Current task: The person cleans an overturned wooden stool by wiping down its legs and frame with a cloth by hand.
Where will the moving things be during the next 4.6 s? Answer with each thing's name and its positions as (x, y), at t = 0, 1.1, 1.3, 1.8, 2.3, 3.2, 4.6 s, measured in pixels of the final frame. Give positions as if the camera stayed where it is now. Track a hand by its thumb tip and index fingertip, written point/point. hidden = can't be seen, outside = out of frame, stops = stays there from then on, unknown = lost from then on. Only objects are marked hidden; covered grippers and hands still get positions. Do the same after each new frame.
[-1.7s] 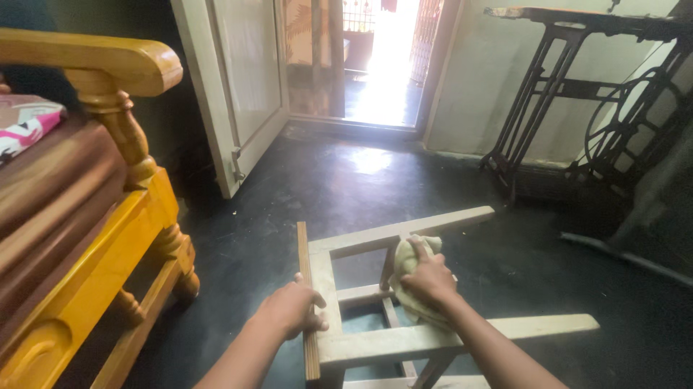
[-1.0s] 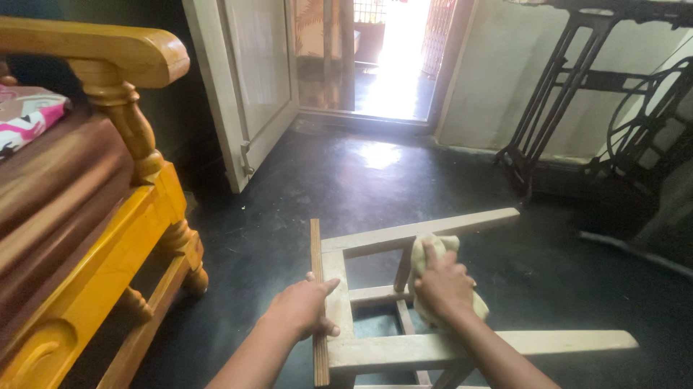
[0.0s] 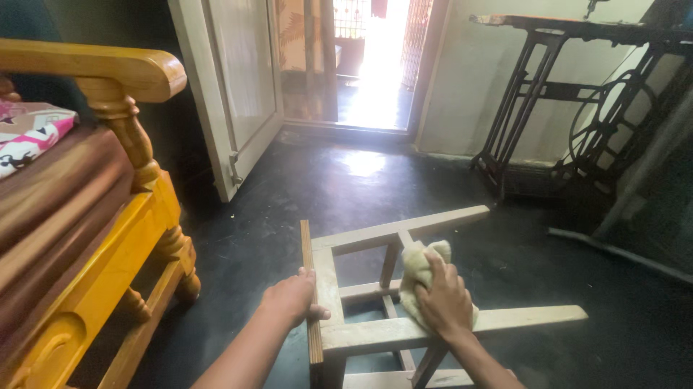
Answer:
pale yellow cleaning cloth: (429, 283) (397, 331) (426, 325) (555, 315) (463, 325) (417, 268) (362, 319)
right hand: (416, 289)/(426, 256) (379, 378)/(367, 316) (431, 366)/(409, 317) (556, 340)/(529, 296) (446, 357)/(434, 316) (398, 257)/(408, 229) (342, 329)/(349, 289)

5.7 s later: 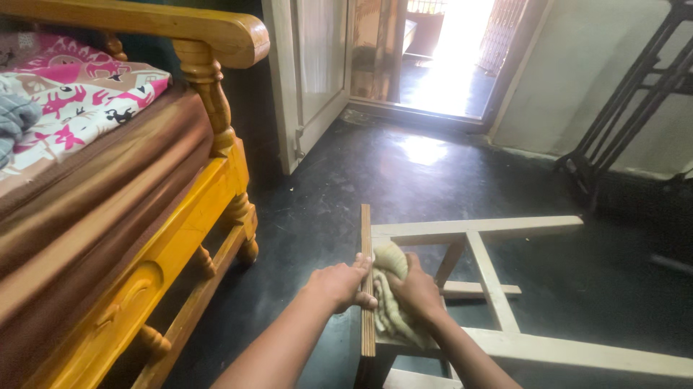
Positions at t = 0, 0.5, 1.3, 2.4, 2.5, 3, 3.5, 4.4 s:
pale yellow cleaning cloth: (394, 294) (412, 324) (389, 262) (384, 270) (390, 286) (404, 337) (427, 332) (428, 330)
left hand: (376, 306)/(369, 255) (360, 290)/(359, 253) (359, 332)/(365, 316) (363, 327)/(353, 309) (362, 326)/(345, 302) (348, 294)/(346, 272) (342, 290)/(368, 267) (308, 314)/(363, 302)
right hand: (388, 274)/(407, 255) (399, 308)/(408, 277) (366, 236)/(382, 220) (367, 242)/(387, 233) (368, 256)/(390, 244) (377, 341)/(393, 301) (390, 315)/(411, 285) (397, 295)/(417, 295)

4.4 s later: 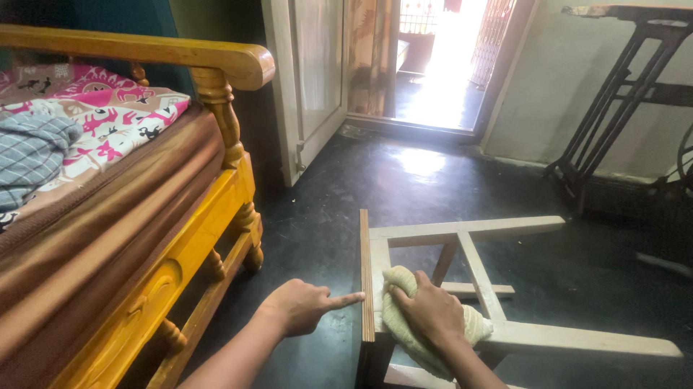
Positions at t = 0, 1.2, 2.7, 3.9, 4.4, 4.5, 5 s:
pale yellow cleaning cloth: (422, 320) (423, 320) (424, 316) (376, 248) (374, 225) (387, 227) (458, 225)
left hand: (312, 307)/(362, 295) (328, 294)/(362, 287) (346, 267)/(362, 239) (365, 315)/(356, 311) (367, 319)/(348, 321) (367, 320)/(348, 322) (369, 315)/(356, 310)
right hand: (393, 288)/(412, 289) (393, 287)/(410, 289) (393, 287)/(412, 283) (357, 231)/(375, 220) (354, 207)/(375, 197) (367, 209)/(383, 206) (437, 205)/(452, 206)

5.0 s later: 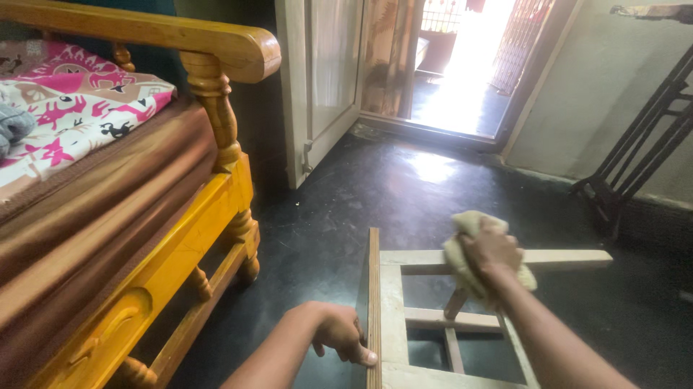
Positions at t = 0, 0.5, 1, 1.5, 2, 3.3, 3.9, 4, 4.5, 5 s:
pale yellow cleaning cloth: (483, 255) (403, 278) (408, 334) (490, 388) outside (414, 343) (398, 304) (404, 314) (413, 346) (489, 384)
left hand: (375, 365)/(359, 350) (372, 365)/(352, 357) (371, 353)/(354, 349) (373, 351)/(358, 296) outside/(377, 310) outside/(365, 302) outside/(366, 302) outside/(364, 300) outside/(351, 343) outside/(360, 296)
right hand: (460, 230)/(477, 232) (384, 263)/(403, 244) (390, 335)/(402, 303) (480, 380)/(480, 343) outside/(472, 350) (396, 312)/(414, 289) (393, 273)/(414, 267) (391, 283)/(411, 273) (394, 366)/(409, 319) outside/(471, 359)

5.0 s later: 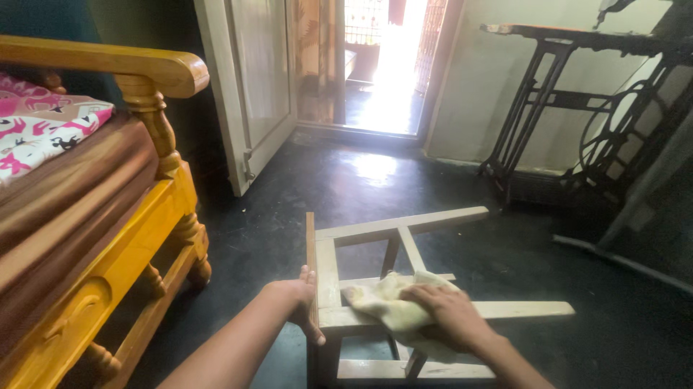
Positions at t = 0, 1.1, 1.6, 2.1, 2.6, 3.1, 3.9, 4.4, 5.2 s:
pale yellow cleaning cloth: (407, 309) (434, 290) (410, 254) (423, 239) (364, 237) (390, 235) (463, 235) (418, 247) (444, 265)
left hand: (316, 349)/(305, 268) (358, 314)/(357, 308) (354, 318)/(357, 313) (346, 277)/(326, 248) (344, 274)/(327, 247) (346, 275)/(326, 245) (343, 277)/(325, 247) (344, 272)/(326, 243) (449, 342)/(434, 300)
right hand: (410, 327)/(393, 294) (418, 285)/(432, 257) (398, 247)/(419, 229) (418, 222)/(441, 219) (338, 244)/(339, 220) (365, 227)/(369, 222) (467, 213)/(474, 211) (427, 253)/(420, 235) (474, 212)/(460, 216)

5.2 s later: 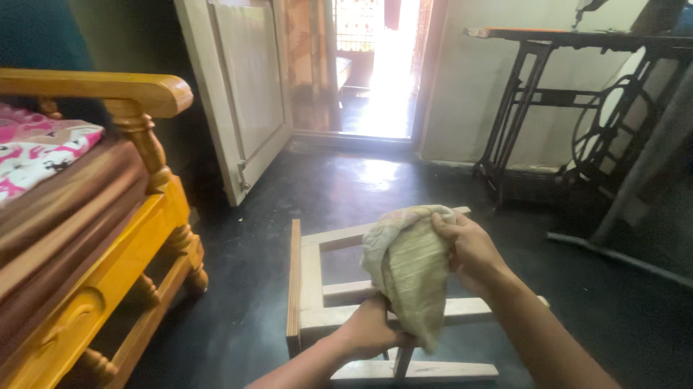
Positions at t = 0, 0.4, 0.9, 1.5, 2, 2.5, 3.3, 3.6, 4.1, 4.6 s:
pale yellow cleaning cloth: (412, 268) (393, 307) (361, 345) (389, 363) (415, 338) (392, 311) (399, 308) (431, 298) (456, 320) (471, 318)
left hand: (417, 342)/(405, 303) (375, 306)/(376, 296) (357, 290)/(360, 303) (356, 331)/(353, 309) (367, 372)/(364, 352) (325, 277)/(318, 264) (408, 250)/(418, 248) (406, 230)/(408, 227) (398, 279)/(391, 275) (385, 283)/(378, 288)
right hand: (437, 216)/(426, 220) (414, 255)/(405, 269) (387, 332)/(371, 306) (382, 346)/(373, 341) (411, 277)/(407, 283) (462, 247)/(461, 239) (433, 318)/(422, 311) (480, 267)/(467, 275) (430, 294)/(435, 287) (453, 292)/(462, 292)

